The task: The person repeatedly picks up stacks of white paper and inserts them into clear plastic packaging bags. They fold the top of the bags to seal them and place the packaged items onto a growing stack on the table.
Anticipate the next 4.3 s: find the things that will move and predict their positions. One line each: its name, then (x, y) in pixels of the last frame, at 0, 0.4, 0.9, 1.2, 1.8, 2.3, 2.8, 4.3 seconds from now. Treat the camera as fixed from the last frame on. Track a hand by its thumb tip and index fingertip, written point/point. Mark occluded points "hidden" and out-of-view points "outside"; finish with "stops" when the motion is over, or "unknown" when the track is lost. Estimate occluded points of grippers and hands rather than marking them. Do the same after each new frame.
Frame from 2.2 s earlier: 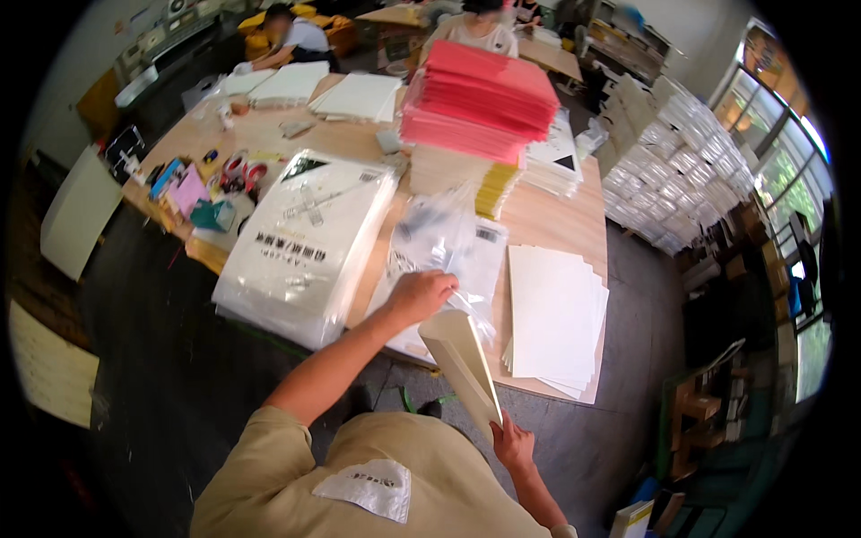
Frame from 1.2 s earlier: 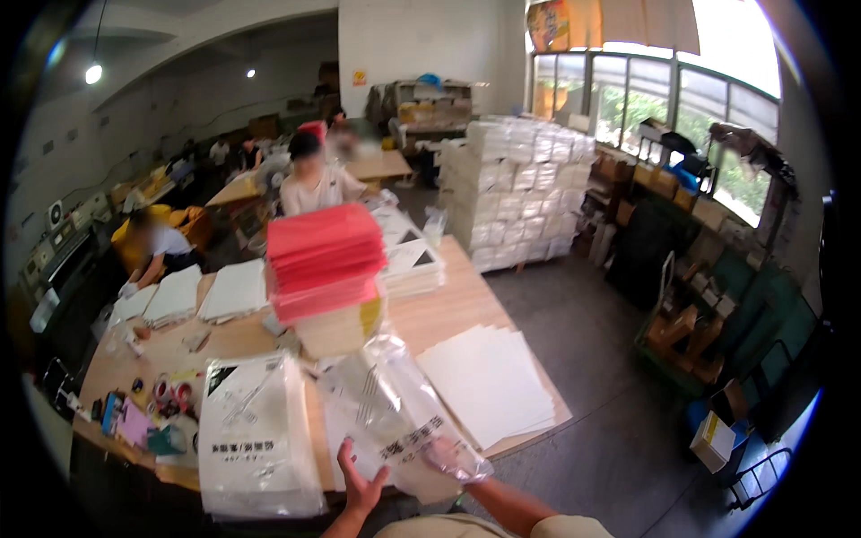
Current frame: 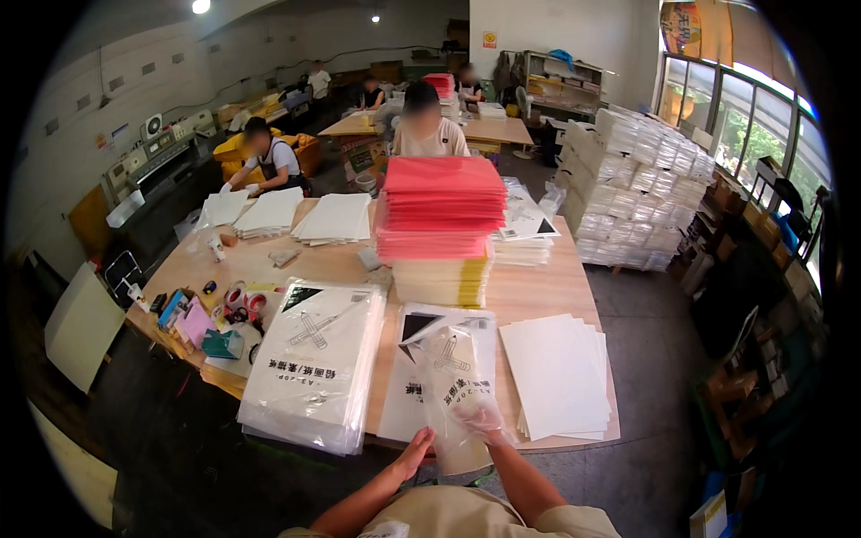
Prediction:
stack of white paper: (455, 401) (438, 407) (458, 417) (461, 426) (460, 424) (457, 420) (455, 421) (454, 426)
clear printed plastic bag: (451, 383) (438, 396) (458, 412) (460, 422) (460, 421) (457, 420) (455, 421) (454, 426)
left hand: (430, 432)/(431, 429) (418, 446)/(417, 436) (420, 443)/(423, 440) (424, 451)/(429, 450) (422, 445)/(425, 444) (423, 463)/(415, 455) (409, 455)/(411, 451) (404, 471)/(414, 457)
right hand: (471, 405)/(465, 402) (465, 423)/(488, 400) (458, 472)/(461, 451) (484, 491)/(476, 483) (503, 490)/(503, 483) (495, 457)/(500, 459) (535, 459)/(539, 460) (502, 467)/(491, 470)

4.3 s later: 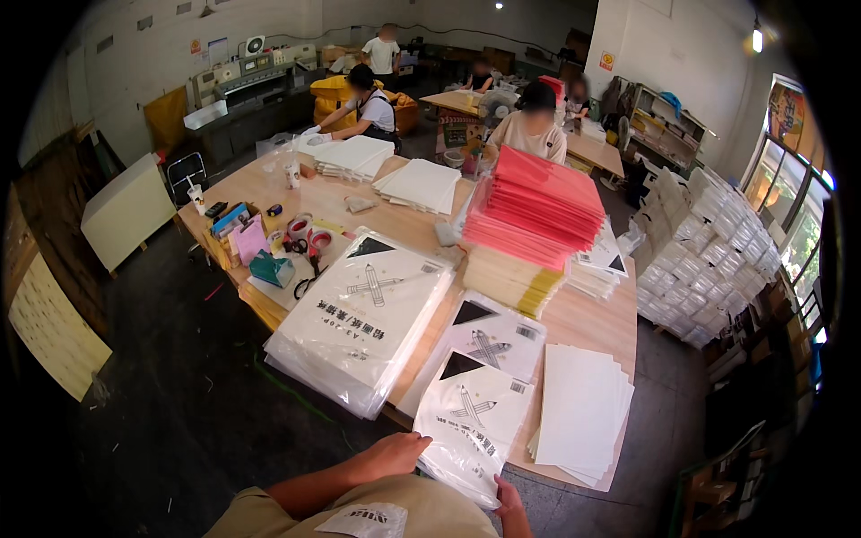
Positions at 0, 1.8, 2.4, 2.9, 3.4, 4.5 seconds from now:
stack of white paper: (471, 424) (360, 321) (371, 321) (372, 316) (366, 307) (353, 307)
clear printed plastic bag: (471, 424) (360, 321) (371, 321) (372, 316) (366, 307) (353, 307)
left hand: (413, 452)/(427, 441) (295, 336)/(296, 324) (298, 337)/(293, 324) (300, 329)/(296, 313) (299, 320)/(294, 308) (453, 453)/(461, 431)
right hand: (494, 477)/(482, 476) (679, 292)/(700, 282) (458, 378)/(467, 371) (385, 364)/(424, 348) (376, 350)/(414, 338) (532, 468)/(544, 448)

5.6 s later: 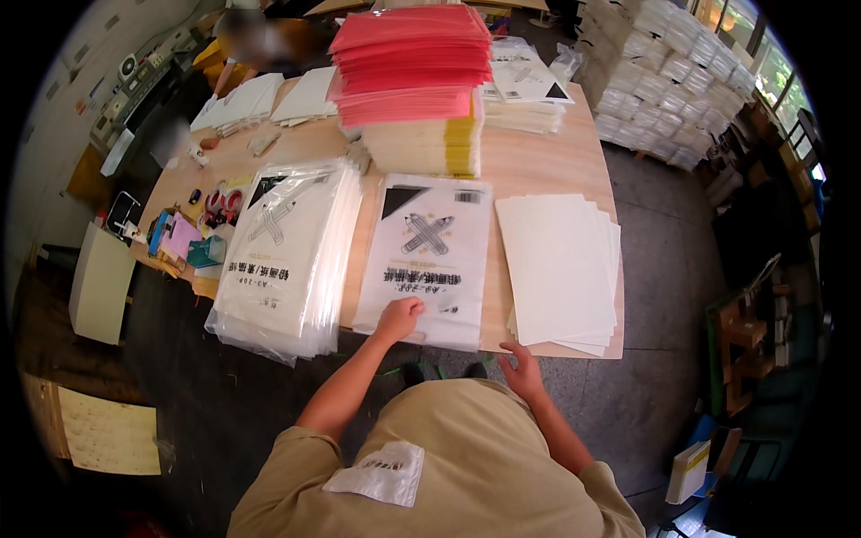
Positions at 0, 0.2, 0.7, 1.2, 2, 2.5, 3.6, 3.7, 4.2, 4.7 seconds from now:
clear printed plastic bag: (425, 258) (430, 256) (430, 258) (433, 264) (426, 298) (442, 297) (423, 283) (423, 288) (422, 242) (423, 255)
left hand: (420, 308)/(420, 310) (432, 289)/(431, 294) (427, 292)/(428, 294) (434, 294)/(440, 295) (385, 294)/(380, 292) (387, 291)/(388, 284) (371, 319)/(373, 314) (370, 314)/(372, 309) (397, 258)/(407, 247) (392, 303)/(405, 277)
right hand: (497, 357)/(498, 347) (466, 324)/(458, 324) (462, 310)/(458, 314) (467, 313)/(466, 312) (497, 295)/(506, 294) (520, 289)/(513, 279) (497, 314)/(489, 307) (500, 321)/(488, 306) (474, 302)/(481, 293) (492, 327)/(501, 318)

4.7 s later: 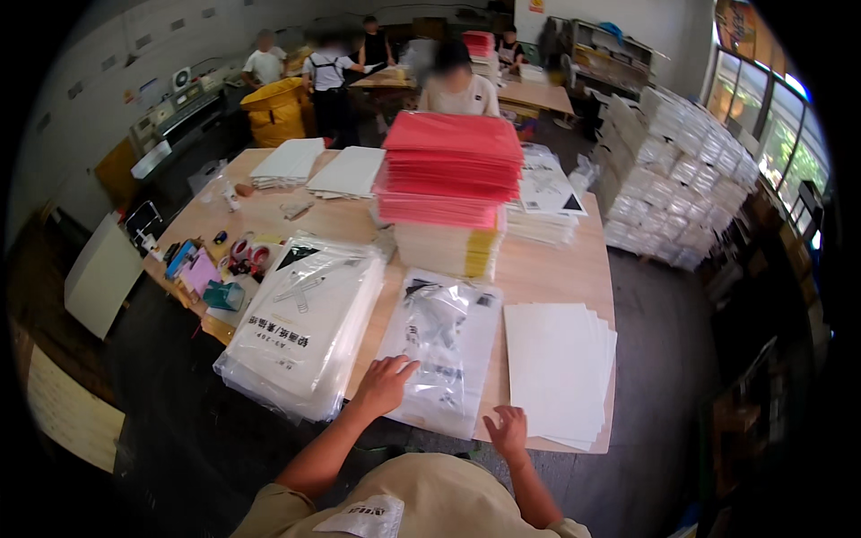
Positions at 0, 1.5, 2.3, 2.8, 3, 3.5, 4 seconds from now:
stack of white paper: (554, 367) (563, 365) (531, 399) (530, 403) (538, 394) (566, 348) (554, 354)
left hand: (402, 386)/(418, 365) (497, 397)/(502, 407) (485, 419)/(491, 403) (488, 415)/(485, 407) (492, 416)/(485, 400) (484, 408)/(477, 373) (487, 406)/(477, 375)
right hand: (488, 420)/(498, 412) (533, 424)/(532, 415) (578, 429)/(568, 434) (567, 427)/(563, 422) (568, 423)/(567, 414) (596, 416)/(598, 394) (588, 410)/(592, 392)

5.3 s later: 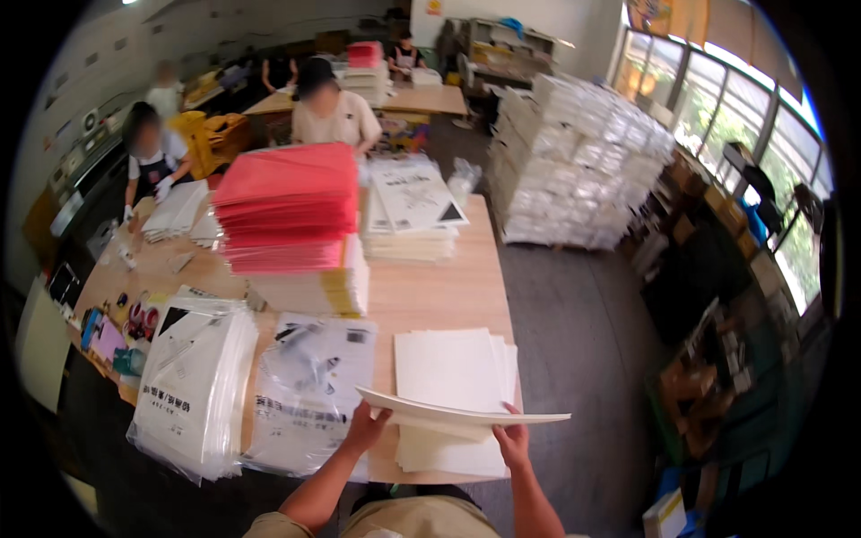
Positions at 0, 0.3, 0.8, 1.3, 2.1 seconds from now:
stack of white paper: (455, 417) (451, 398) (448, 399) (483, 355) (356, 439)
left hand: (390, 410)/(386, 399) (402, 415)/(390, 403) (405, 417)/(388, 402) (476, 449)/(457, 385) (360, 494)/(338, 435)
right hand: (494, 424)/(497, 414) (500, 421)/(498, 416) (498, 418)/(497, 411) (475, 432)/(504, 379) (381, 509)/(393, 452)

